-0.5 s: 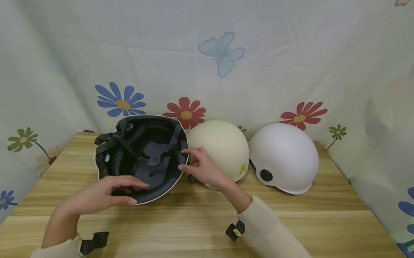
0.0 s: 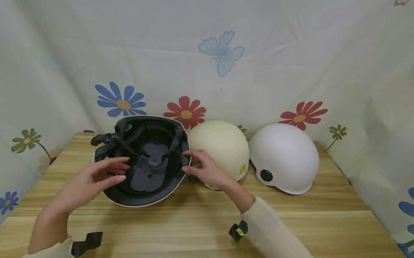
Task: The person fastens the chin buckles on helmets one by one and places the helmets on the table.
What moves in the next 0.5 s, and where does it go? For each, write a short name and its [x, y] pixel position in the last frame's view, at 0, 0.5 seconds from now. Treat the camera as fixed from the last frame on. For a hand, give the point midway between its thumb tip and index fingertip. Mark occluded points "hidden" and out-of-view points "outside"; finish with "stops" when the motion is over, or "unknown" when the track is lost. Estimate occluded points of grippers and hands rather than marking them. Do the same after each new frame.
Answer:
left hand: [125, 166] [105, 152]

